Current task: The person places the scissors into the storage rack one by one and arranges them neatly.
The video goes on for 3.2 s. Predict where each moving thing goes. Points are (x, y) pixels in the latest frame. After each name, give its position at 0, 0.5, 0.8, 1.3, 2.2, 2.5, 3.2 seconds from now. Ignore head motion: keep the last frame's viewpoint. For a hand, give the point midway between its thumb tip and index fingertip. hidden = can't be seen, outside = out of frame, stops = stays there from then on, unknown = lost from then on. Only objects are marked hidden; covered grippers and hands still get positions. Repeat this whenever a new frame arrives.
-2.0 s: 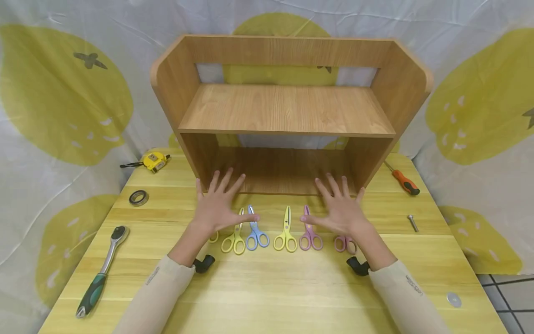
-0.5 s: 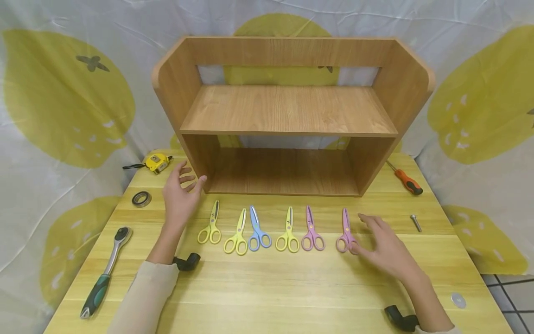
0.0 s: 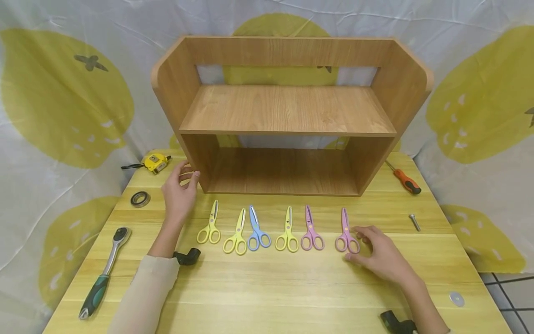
pink scissors: (346, 233) (346, 233) (347, 233) (346, 232) (316, 189) (299, 149) (238, 103)
right hand: (344, 243) (342, 246) (345, 247) (345, 240) (321, 201) (302, 161) (233, 108)

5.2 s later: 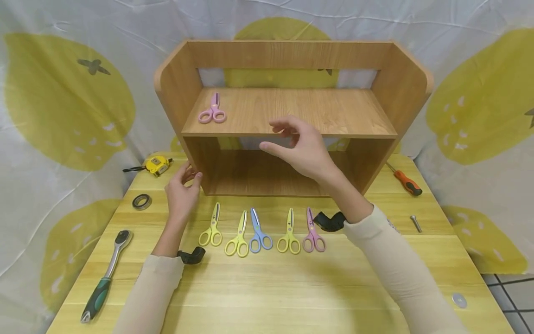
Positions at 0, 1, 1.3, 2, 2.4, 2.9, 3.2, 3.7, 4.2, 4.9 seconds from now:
pink scissors: (312, 233) (312, 233) (312, 233) (312, 233) (313, 233) (315, 232) (316, 231) (317, 227) (316, 193) (287, 115)
right hand: (260, 136) (312, 223) (313, 235) (313, 242) (310, 244) (314, 242) (316, 240) (318, 238) (316, 208) (287, 128)

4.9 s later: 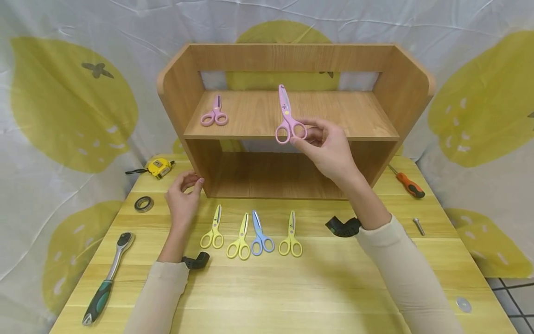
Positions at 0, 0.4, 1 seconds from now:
pink scissors: (288, 118) (266, 105) (246, 109)
right hand: (288, 130) (265, 115) (244, 115)

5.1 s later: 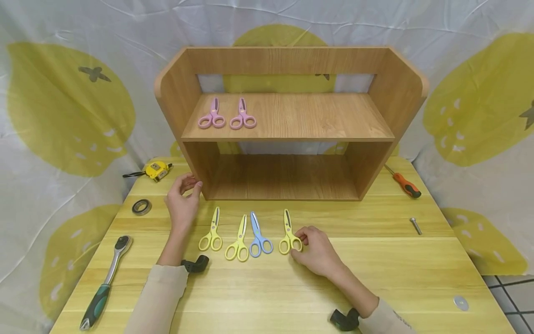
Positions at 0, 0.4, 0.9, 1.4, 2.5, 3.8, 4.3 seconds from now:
yellow scissors: (290, 235) (291, 231) (287, 218) (290, 190) (277, 112) (270, 114) (270, 114)
right hand: (288, 246) (291, 240) (289, 228) (294, 205) (275, 117) (288, 127) (285, 190)

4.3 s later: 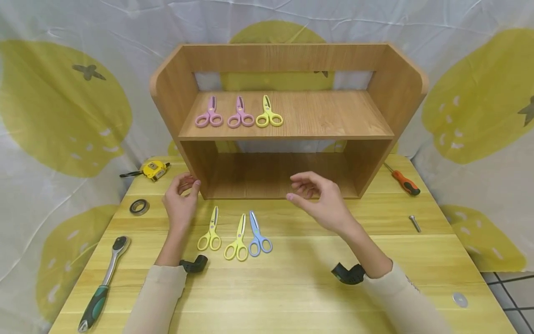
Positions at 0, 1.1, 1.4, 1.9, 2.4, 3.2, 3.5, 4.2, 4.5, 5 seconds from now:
blue scissors: (258, 237) (258, 237) (258, 237) (258, 236) (261, 233) (270, 217) (276, 205) (310, 136) (314, 112) (306, 111)
right hand: (284, 189) (260, 239) (257, 244) (255, 246) (258, 242) (269, 225) (276, 216) (310, 146) (312, 121) (303, 116)

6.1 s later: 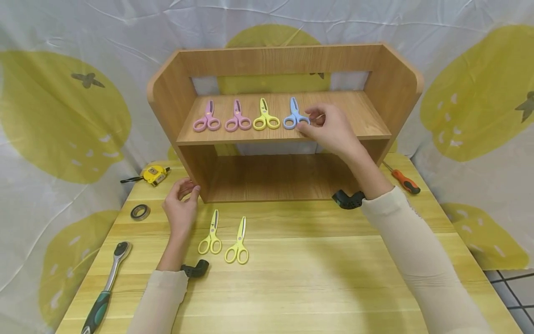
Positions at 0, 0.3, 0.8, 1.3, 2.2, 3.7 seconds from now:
yellow scissors: (239, 243) (239, 243) (239, 243) (239, 243) (239, 243) (251, 237)
right hand: (296, 119) (301, 129) (281, 183) (249, 228) (235, 252) (247, 246)

